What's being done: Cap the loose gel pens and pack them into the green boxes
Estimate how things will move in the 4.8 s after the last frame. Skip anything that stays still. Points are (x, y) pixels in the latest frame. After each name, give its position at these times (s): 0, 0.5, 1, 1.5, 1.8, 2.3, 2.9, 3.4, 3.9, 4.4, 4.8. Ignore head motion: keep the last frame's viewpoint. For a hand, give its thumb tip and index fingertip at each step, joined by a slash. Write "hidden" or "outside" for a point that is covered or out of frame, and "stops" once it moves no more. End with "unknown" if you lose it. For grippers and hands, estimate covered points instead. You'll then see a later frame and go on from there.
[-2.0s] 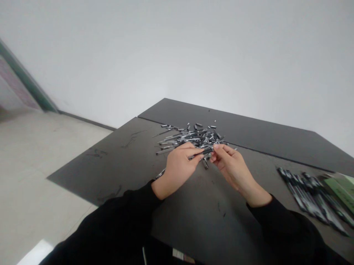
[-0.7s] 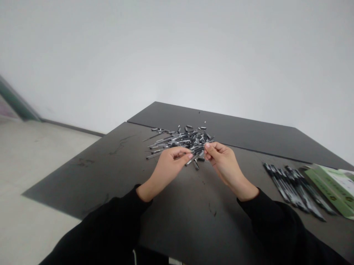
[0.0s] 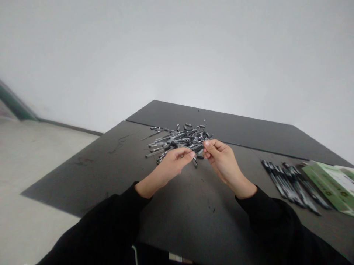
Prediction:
black gel pen: (192, 152) (193, 152) (193, 152) (193, 152) (193, 153) (192, 151) (193, 152) (188, 150) (186, 149) (192, 153) (199, 162)
clear pen cap: hidden hidden hidden hidden hidden hidden hidden hidden hidden (221, 134) (224, 154)
left hand: (196, 153)/(195, 160) (196, 156)/(191, 166) (196, 150)/(193, 157) (196, 154)/(190, 163) (195, 156)/(190, 161) (192, 148)/(188, 158) (197, 153)/(195, 161) (190, 145)/(190, 153) (189, 144)/(189, 153) (194, 151)/(196, 161) (201, 161)/(201, 171)
right hand: (204, 142)/(205, 148) (204, 142)/(205, 151) (203, 142)/(205, 150) (203, 143)/(205, 151) (203, 143)/(207, 154) (203, 142)/(206, 150) (203, 142)/(206, 150) (207, 128)/(205, 126) unknown

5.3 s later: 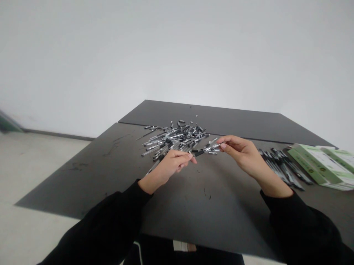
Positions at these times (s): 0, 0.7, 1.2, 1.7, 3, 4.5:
black gel pen: (194, 154) (197, 162) (206, 162) (222, 162) (211, 149) (215, 148)
bunch of capped gel pens: (283, 166) (283, 166) (276, 167) (267, 163) (251, 168) (267, 167)
clear pen cap: (216, 146) (211, 159) hidden hidden hidden hidden
left hand: (195, 155)/(195, 164) (198, 162)/(196, 171) (210, 169)/(206, 168) (224, 165)/(225, 164) (227, 156)/(223, 161) (229, 159)/(218, 164)
right hand: (219, 145)/(216, 143) (211, 160)/(209, 161) (267, 151)/(290, 154) (254, 159)/(273, 155) (231, 162)/(230, 164) (243, 161)/(240, 157)

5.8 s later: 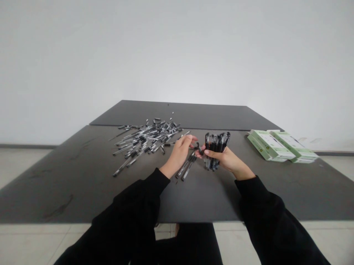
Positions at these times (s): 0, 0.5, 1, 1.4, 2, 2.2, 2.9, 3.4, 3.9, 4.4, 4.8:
black gel pen: (184, 158) hidden hidden hidden hidden hidden (190, 147) (187, 153) (191, 146) stops
bunch of capped gel pens: (215, 150) (212, 144) (231, 148) (218, 157) (220, 166) (220, 166) (214, 161) stops
pen cap with black clip: hidden hidden (211, 136) (211, 136) (211, 136) (211, 136) (210, 136) (210, 137) (208, 132) (201, 141) (204, 139)
left hand: (192, 137)/(198, 141) (206, 157)/(207, 152) (206, 174)/(206, 163) (207, 173)/(204, 158) (207, 173)/(208, 160) (208, 173)/(208, 160) (192, 137)/(196, 140) (194, 141)/(197, 150) (196, 144)/(201, 151) (196, 146)/(200, 150) (195, 142)/(197, 155)
right hand: (204, 151)/(201, 149) (202, 141)/(203, 140) (224, 147)/(222, 144) (206, 159)/(214, 149) (210, 152)/(207, 152) (208, 152)/(207, 155) (199, 135)/(202, 136) (212, 137)/(210, 138) (206, 132)/(202, 130) (203, 138)/(199, 136) (207, 136)/(202, 136)

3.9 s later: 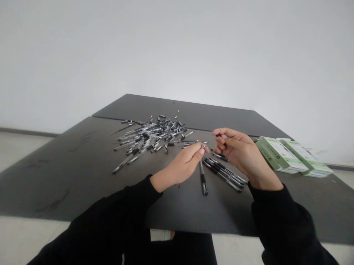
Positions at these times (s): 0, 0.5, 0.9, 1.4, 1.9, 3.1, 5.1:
black gel pen: (199, 149) (203, 149) (202, 150) (204, 156) (202, 156) (200, 158) (161, 165)
pen cap with black clip: (219, 135) (211, 145) (214, 143) (209, 146) (207, 145) (205, 146) hidden
left hand: (205, 148)/(209, 155) (206, 150)/(208, 155) (205, 146)/(205, 160) (209, 151)/(210, 156) (208, 150)/(209, 153) (206, 151)/(206, 157) (165, 146)/(169, 149)
right hand: (218, 136)/(213, 133) (215, 143)/(209, 140) (219, 140)/(213, 139) (215, 144)/(209, 142) (210, 147)/(207, 144) (209, 151)/(204, 148) unknown

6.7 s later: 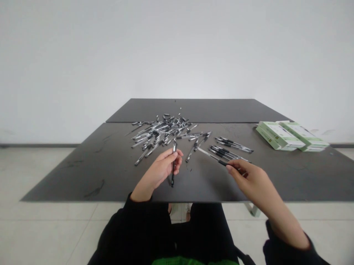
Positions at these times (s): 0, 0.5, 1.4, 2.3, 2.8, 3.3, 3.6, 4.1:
black gel pen: (174, 163) (173, 174) (175, 165) hidden hidden hidden hidden hidden
black gel pen: (215, 158) (176, 170) hidden hidden hidden hidden hidden hidden
black gel pen: (192, 150) (192, 153) (192, 158) hidden hidden hidden hidden hidden
black gel pen: (199, 135) (199, 135) (199, 135) (199, 135) (199, 135) (200, 138) (206, 131) (193, 157)
handful of gel pens: hidden hidden hidden (166, 156) (168, 154) (170, 153) (168, 148) (178, 151)
left hand: (181, 154)/(181, 157) (185, 162)/(182, 168) (186, 151)/(182, 158) (178, 144)/(167, 157) (180, 140)/(170, 154) (184, 141)/(175, 149) (183, 148)/(175, 153) (184, 155)/(182, 157)
right hand: (226, 166)/(224, 167) (186, 149)/(188, 147) (192, 164)/(195, 171) (205, 137)/(208, 140) (184, 144)/(189, 155) (206, 134)/(207, 136) (207, 123)/(210, 127) (191, 151)/(189, 153)

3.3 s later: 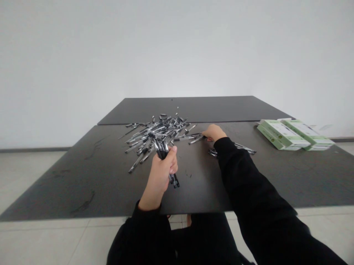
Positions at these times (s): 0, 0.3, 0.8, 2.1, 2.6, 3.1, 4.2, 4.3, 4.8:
black gel pen: (199, 139) (206, 132) (193, 166) hidden hidden hidden hidden hidden hidden
handful of gel pens: (167, 160) (165, 154) (176, 156) outside outside outside (269, 197) (264, 210) (234, 188)
green pen box: (283, 133) (283, 133) (283, 133) (307, 136) (286, 138) (262, 118) (198, 229) (203, 230) (196, 176)
left hand: (182, 147)/(173, 154) (181, 153)/(173, 159) (183, 160)/(181, 163) (306, 123)/(289, 116) (292, 140)/(273, 118) (257, 133)/(243, 115) outside/(221, 216) (197, 264)/(222, 217) (191, 165)/(189, 158)
right hand: (205, 134)/(206, 137) (207, 124)/(210, 127) (190, 157)/(188, 159) outside unknown

